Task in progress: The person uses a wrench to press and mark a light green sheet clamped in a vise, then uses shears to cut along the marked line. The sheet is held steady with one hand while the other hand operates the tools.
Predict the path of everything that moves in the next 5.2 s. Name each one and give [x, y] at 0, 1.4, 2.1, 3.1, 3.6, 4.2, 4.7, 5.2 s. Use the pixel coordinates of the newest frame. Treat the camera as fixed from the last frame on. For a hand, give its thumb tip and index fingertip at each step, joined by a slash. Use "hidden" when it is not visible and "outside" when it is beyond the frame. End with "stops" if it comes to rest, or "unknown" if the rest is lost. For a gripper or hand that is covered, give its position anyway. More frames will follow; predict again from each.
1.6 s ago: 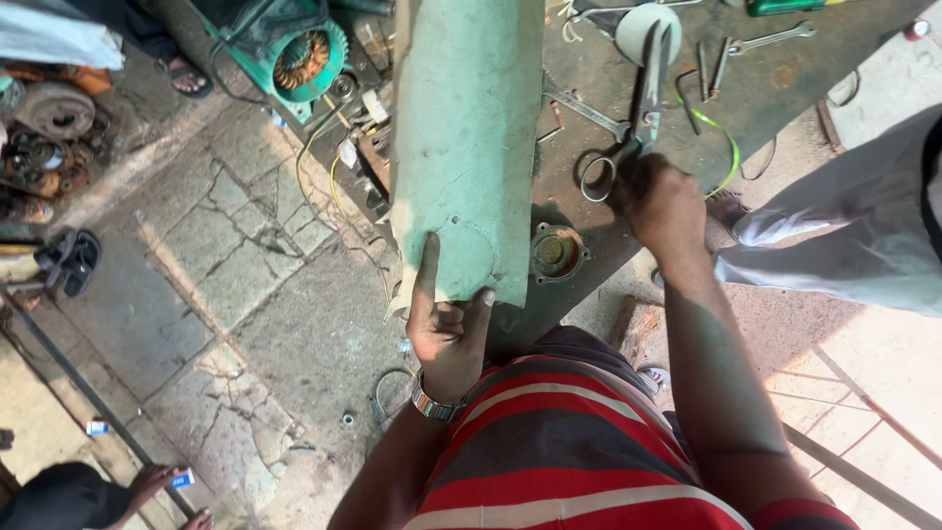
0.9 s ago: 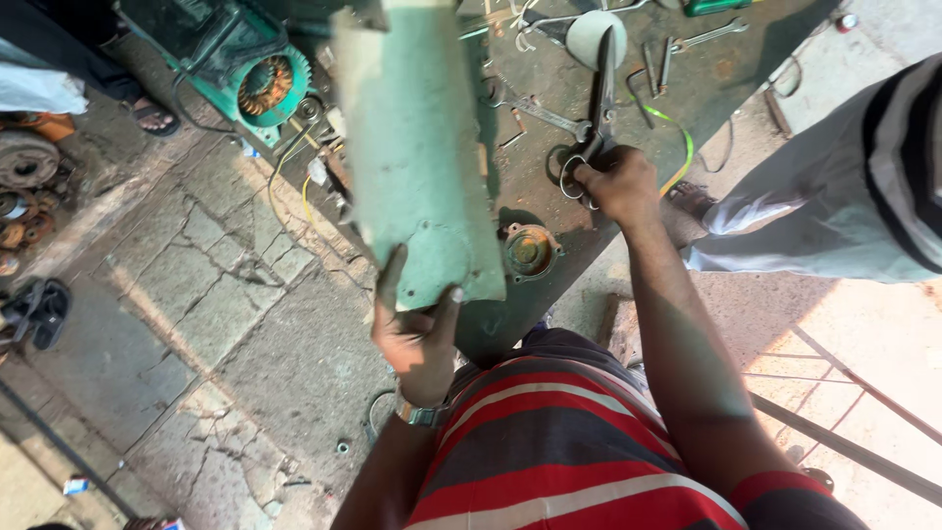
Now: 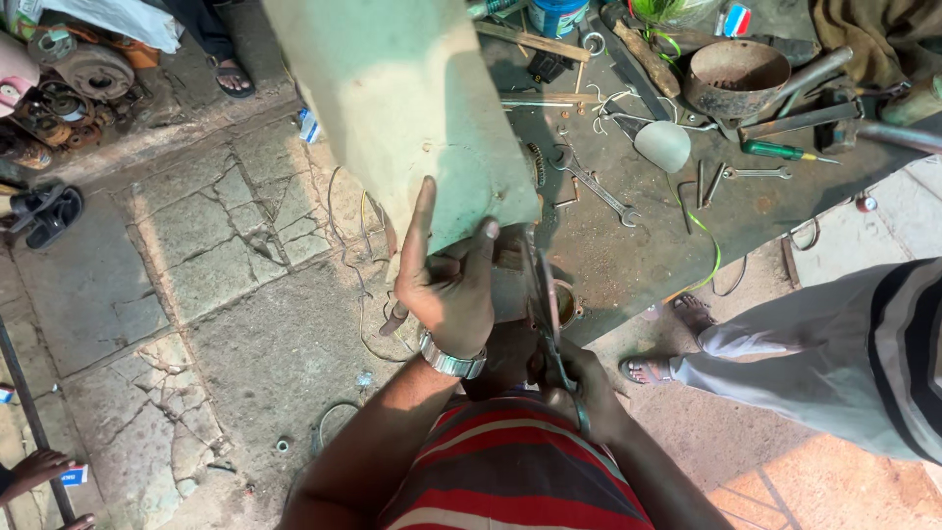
light green gasket sheet: [405, 103] [455, 157] [448, 159] [481, 169] [512, 172] [557, 174] [570, 178] [534, 190]
large metal shears: [551, 327] [541, 297] [539, 298] [554, 297] [560, 304] stops
left hand: [489, 230]/[428, 184] [512, 257]/[457, 217] [510, 258]/[465, 214] [519, 271]/[481, 231] [514, 275]/[487, 230] [516, 286]/[506, 234] [509, 291]/[506, 237] [526, 311]/[506, 254]
right hand: [554, 398]/[537, 373] [523, 361]/[523, 363] [519, 351]/[523, 363] [535, 353]/[539, 352] [543, 359]/[556, 366] [550, 364]/[554, 358] [546, 362]/[550, 359] [541, 367]/[538, 360]

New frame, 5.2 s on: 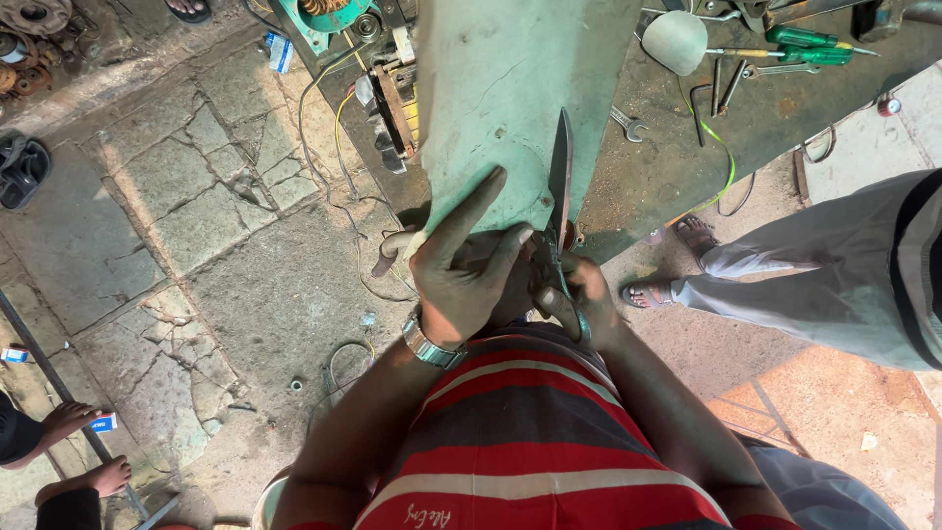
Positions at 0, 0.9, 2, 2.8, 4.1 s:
light green gasket sheet: [523, 96] [499, 101] [568, 48] [685, 27] [763, 113]
left hand: [520, 238]/[495, 175] [516, 232]/[488, 182] [499, 243]/[474, 168] [495, 220]/[477, 164] [507, 223]/[501, 170]

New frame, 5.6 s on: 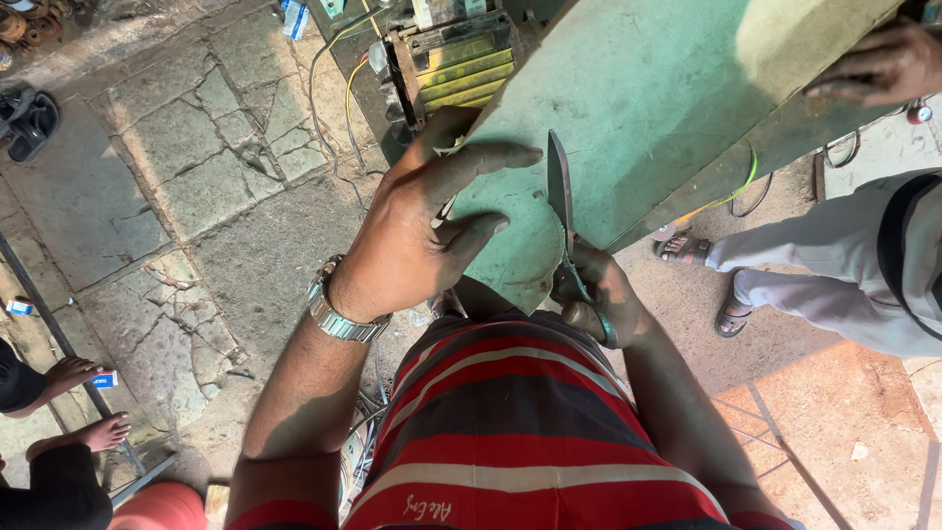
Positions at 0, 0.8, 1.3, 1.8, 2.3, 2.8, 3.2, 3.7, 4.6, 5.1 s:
light green gasket sheet: [662, 96] [638, 107] [607, 106] [624, 97] [654, 83] [657, 85] [662, 84] [630, 83] [378, 49] [424, 62]
large metal shears: [568, 243] [558, 233] [561, 213] [562, 211] [576, 211] [573, 217] [578, 221] [594, 211] [588, 248] [557, 266]
left hand: [503, 224]/[527, 153] [497, 223]/[506, 149] [501, 223]/[500, 152] [508, 227]/[508, 137] [509, 231]/[501, 104] [511, 231]/[503, 115] [511, 231]/[509, 118] [510, 185]/[505, 127] [448, 139]/[438, 130] [468, 137]/[454, 150]
right hand: [572, 319]/[537, 261] [554, 309]/[549, 292] [548, 302]/[540, 241] [544, 294]/[541, 240] [561, 298]/[553, 228] [559, 297]/[557, 234] [561, 292]/[565, 245] [606, 312]/[570, 286] [595, 315]/[590, 300] [558, 322]/[555, 308]

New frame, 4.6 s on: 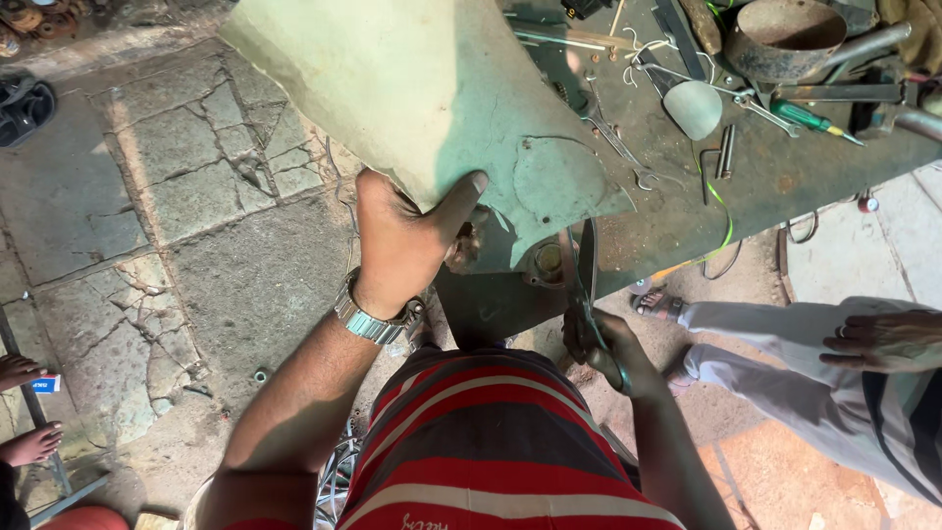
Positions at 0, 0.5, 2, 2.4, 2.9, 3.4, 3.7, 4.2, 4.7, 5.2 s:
light green gasket sheet: [427, 96] [467, 111] [477, 99] [456, 96] [430, 103] [427, 111] [438, 118] [418, 120] [410, 119] [422, 117]
large metal shears: [584, 294] [554, 308] [548, 291] [545, 283] [561, 290] [560, 289] [552, 294] [556, 283] stops
left hand: [478, 181]/[469, 171] [496, 181]/[482, 190] [509, 190]/[498, 182] [499, 192]/[486, 186] [493, 193]/[474, 176] [498, 194]/[477, 178] [497, 199]/[478, 183] [492, 200]/[465, 174] [493, 203]/[451, 162] [495, 199]/[471, 170]
right hand: [588, 358]/[581, 344] [553, 362]/[547, 349] [541, 348]/[553, 349] [554, 351]/[546, 347] [582, 361]/[538, 339] [568, 352]/[551, 340] [556, 353]/[545, 340] [552, 342]/[550, 344] [553, 342]/[553, 345] [552, 342]/[558, 347]

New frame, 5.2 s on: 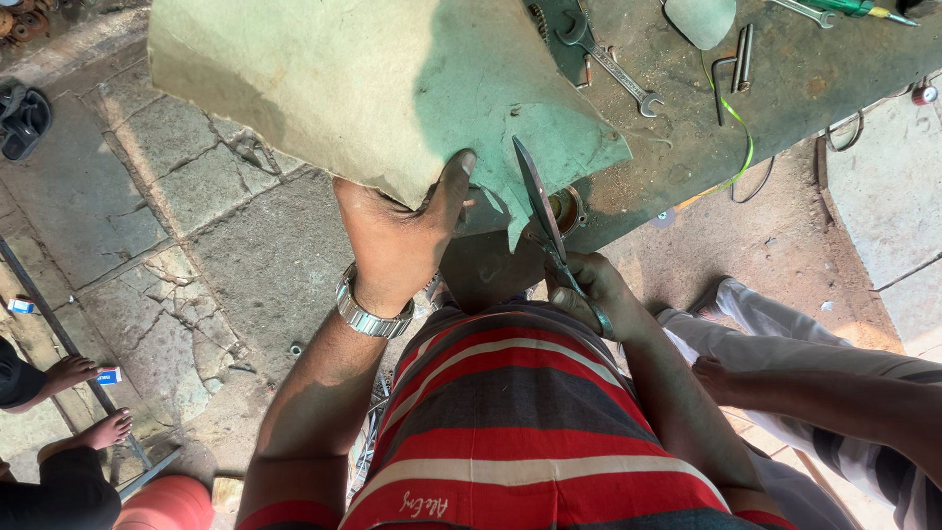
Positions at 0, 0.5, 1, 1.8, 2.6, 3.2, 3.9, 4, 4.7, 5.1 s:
light green gasket sheet: [371, 81] [394, 77] [397, 86] [407, 100] [483, 105] [487, 106] [501, 108] stops
left hand: [464, 161]/[435, 132] [468, 157]/[452, 152] [478, 173]/[446, 139] [479, 183]/[450, 148] [481, 182]/[462, 152] [483, 180]/[459, 149] [487, 181]/[464, 160] [487, 181]/[463, 165] [486, 184]/[463, 162] [487, 185]/[470, 161]
right hand: [553, 298]/[562, 301] [554, 298]/[562, 300] [555, 304]/[554, 297] [563, 304]/[561, 298] [557, 309]/[557, 304] [554, 311]/[555, 305] [575, 321]/[538, 290] [572, 320]/[538, 291] [560, 312]/[549, 306] [552, 310]/[556, 309]

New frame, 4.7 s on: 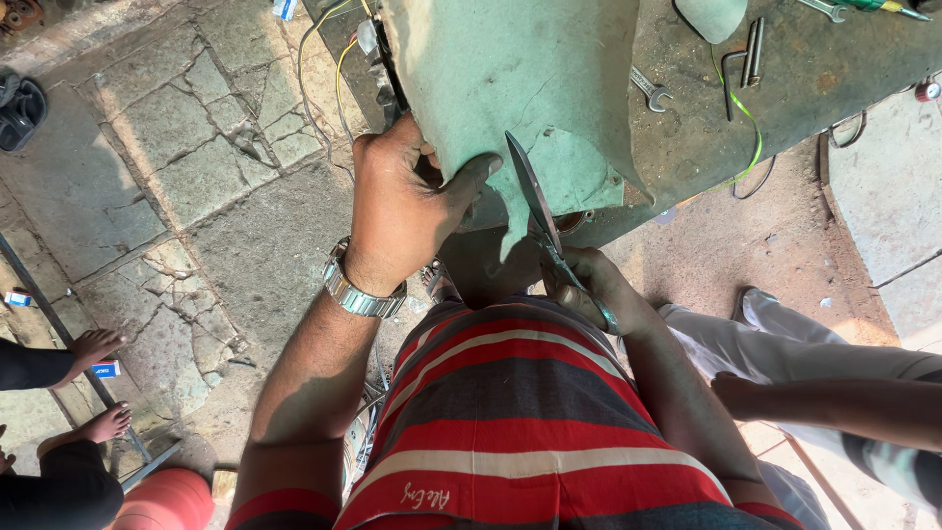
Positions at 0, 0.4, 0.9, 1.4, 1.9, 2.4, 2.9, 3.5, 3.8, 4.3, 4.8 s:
light green gasket sheet: [515, 81] [510, 80] [486, 82] [476, 86] [503, 92] [450, 92] [444, 88] [439, 92] stops
large metal shears: [551, 236] [550, 235] [547, 234] [553, 231] [548, 235] [551, 227] [552, 223] [562, 214] [560, 209] [565, 203] [566, 199]
left hand: [491, 163]/[468, 139] [492, 163]/[474, 138] [494, 165]/[467, 129] [499, 178]/[468, 143] [498, 176]/[461, 128] [497, 175]/[459, 138] [496, 178]/[458, 139] [509, 179]/[463, 142] [511, 178]/[468, 146] [511, 184]/[465, 149] [519, 185]/[476, 150]
right hand: [566, 299]/[554, 294] [557, 298]/[560, 298] [575, 308]/[541, 286] [582, 309]/[529, 283] [569, 309]/[550, 285] [570, 299]/[554, 290] [559, 292]/[542, 283] [569, 300]/[547, 275] [556, 282]/[548, 272] [583, 293]/[538, 273] [560, 286]/[547, 269]

